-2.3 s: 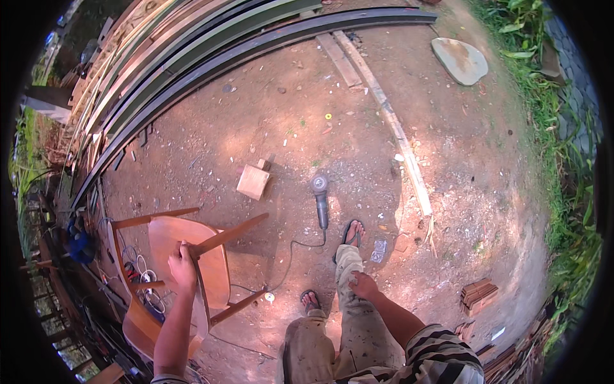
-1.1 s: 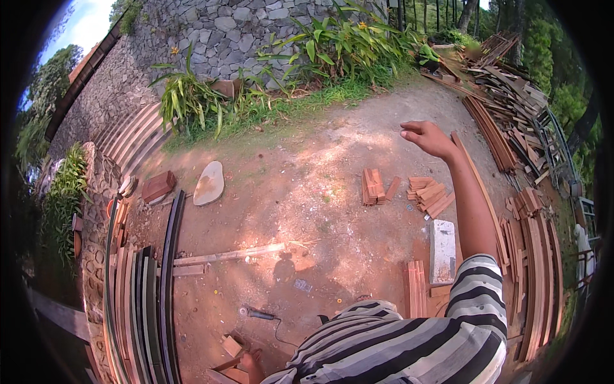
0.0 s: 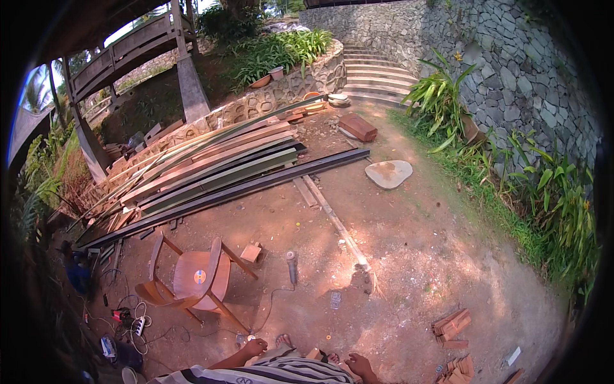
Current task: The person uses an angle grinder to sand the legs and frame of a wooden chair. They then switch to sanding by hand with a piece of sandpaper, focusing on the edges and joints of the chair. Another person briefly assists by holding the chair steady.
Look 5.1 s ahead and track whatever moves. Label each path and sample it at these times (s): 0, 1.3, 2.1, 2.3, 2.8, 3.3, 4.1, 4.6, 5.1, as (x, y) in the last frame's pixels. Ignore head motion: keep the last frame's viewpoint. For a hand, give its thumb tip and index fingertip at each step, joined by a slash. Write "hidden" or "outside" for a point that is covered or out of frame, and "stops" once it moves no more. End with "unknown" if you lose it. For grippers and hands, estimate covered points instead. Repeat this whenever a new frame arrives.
wooden armchair: (195, 279) (195, 279) (204, 283) stops
left hand: (266, 344)/(267, 343) (216, 346)/(217, 343) (228, 247)/(221, 236) (226, 244)/(223, 238) (226, 245)/(222, 236) (226, 243)/(225, 240) (224, 241)/(223, 239) (224, 242)/(223, 239) (229, 245)/(225, 242)
right hand: (343, 360)/(349, 356) (360, 359)/(361, 359) (209, 305)/(219, 294) (210, 303)/(219, 293) (216, 296)/(217, 289) (217, 291)/(217, 291) (215, 293)/(213, 291) (216, 302)/(222, 294) (216, 292)/(216, 289)

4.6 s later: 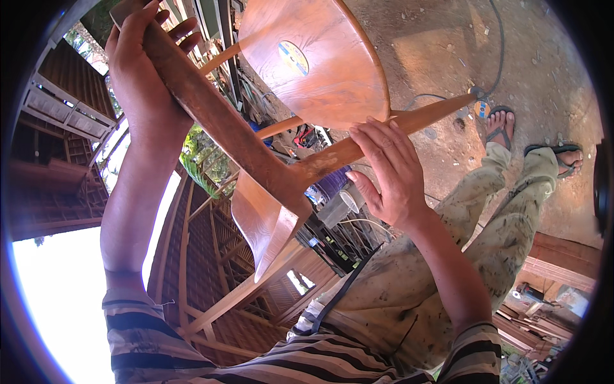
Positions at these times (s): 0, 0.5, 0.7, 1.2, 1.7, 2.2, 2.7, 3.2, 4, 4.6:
wooden armchair: (290, 108) (285, 111) (275, 117) (269, 118) (271, 115) (273, 109) (287, 94) (258, 130) (262, 128) (270, 123)
left hand: (142, 20)/(154, 6) outside/(160, 0) outside outside outside outside (160, 2)/(148, 6) outside/(135, 1) outside/(133, 11) outside/(139, 7)
right hand: (354, 171)/(357, 129) (324, 171)/(316, 154) (317, 157)/(314, 149) (323, 152)/(317, 150) (319, 150)/(313, 145) (339, 153)/(327, 142) (359, 165)/(379, 121) (361, 192)/(363, 152) (359, 191)/(354, 157) (353, 184)/(340, 148)

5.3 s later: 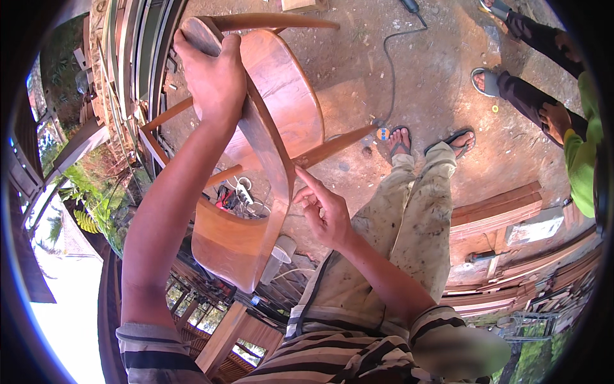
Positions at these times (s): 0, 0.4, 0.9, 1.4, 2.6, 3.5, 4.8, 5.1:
wooden armchair: (257, 142) (258, 142) (259, 142) (260, 142) (252, 131) (256, 127) (260, 140) (262, 138)
right hand: (309, 204)/(300, 168) (312, 196)/(307, 158) (309, 201)/(308, 165) (312, 194)/(314, 157) (376, 172)/(384, 150) (434, 225)/(433, 213) (328, 175)/(300, 165) (337, 173)/(299, 166)

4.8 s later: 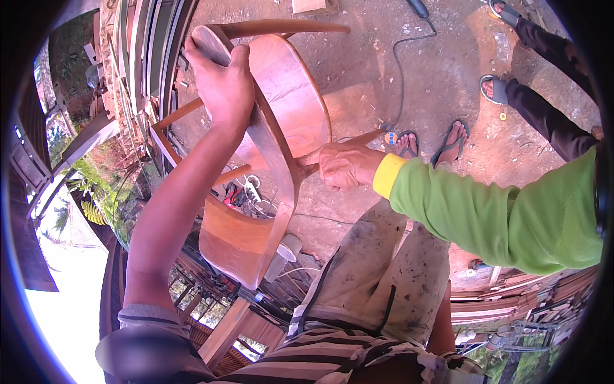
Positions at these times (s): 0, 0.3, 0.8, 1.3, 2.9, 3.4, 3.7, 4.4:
wooden armchair: (267, 144) (268, 142) (271, 145) (275, 123) (262, 124) (264, 124) (265, 125) (269, 126)
left hand: (243, 45)/(193, 42) (240, 44)/(192, 39) (238, 45)/(194, 40) (226, 75)/(214, 52) (195, 82)/(189, 61) (197, 80)/(191, 61) (196, 80)/(191, 60) (208, 72)/(204, 52)
right hand: (333, 178)/(307, 167) (342, 177)/(305, 168) (337, 209)/(328, 189) (320, 189)/(305, 169) (300, 175)/(296, 166) (293, 173)/(294, 166) (296, 171)/(290, 161) (287, 169)/(285, 162)

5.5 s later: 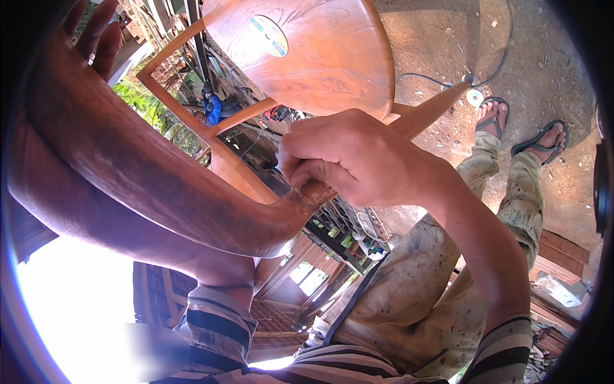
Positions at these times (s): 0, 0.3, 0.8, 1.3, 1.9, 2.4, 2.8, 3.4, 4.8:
wooden armchair: (269, 108) (268, 102) (254, 97) (254, 94) (261, 91) (260, 92) (264, 97) (271, 111) (293, 149)
crumpled strip of clear tape: (307, 195) (305, 191) (303, 192) (296, 201) (294, 193) (296, 194) (291, 196) (306, 191) hidden
right hand: (312, 166)/(297, 168) (310, 172)/(299, 171) (261, 161)/(244, 159) (299, 191)/(297, 190) (292, 177)/(286, 174) (298, 178)/(293, 182) (295, 186)/(293, 185) (330, 184)/(311, 175) (309, 146)/(310, 124)

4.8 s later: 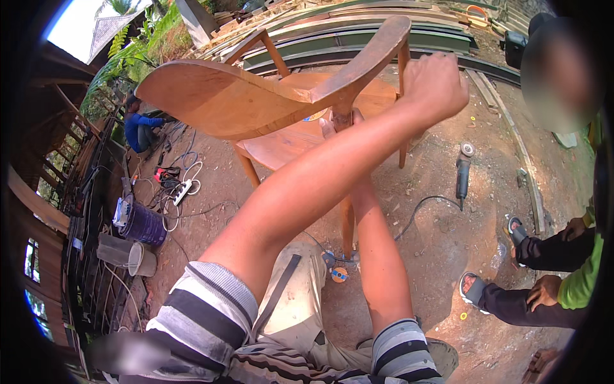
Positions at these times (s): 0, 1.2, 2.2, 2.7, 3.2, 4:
wooden armchair: (302, 120) (281, 125) (279, 133) (286, 131) (290, 132) (298, 127)
crumpled strip of clear tape: hidden hidden (340, 122) (352, 136) (370, 140) (362, 139)
left hand: (447, 84)/(436, 63) (330, 117)/(333, 110) (329, 115)/(331, 118) (350, 148)/(346, 141) (339, 147)/(324, 127) (320, 113)/(327, 101)
right hand: (319, 124)/(330, 120) (332, 138)/(339, 127) (330, 137)/(341, 126) (343, 144)/(341, 149) (330, 144)/(338, 139) (343, 115)/(351, 114)

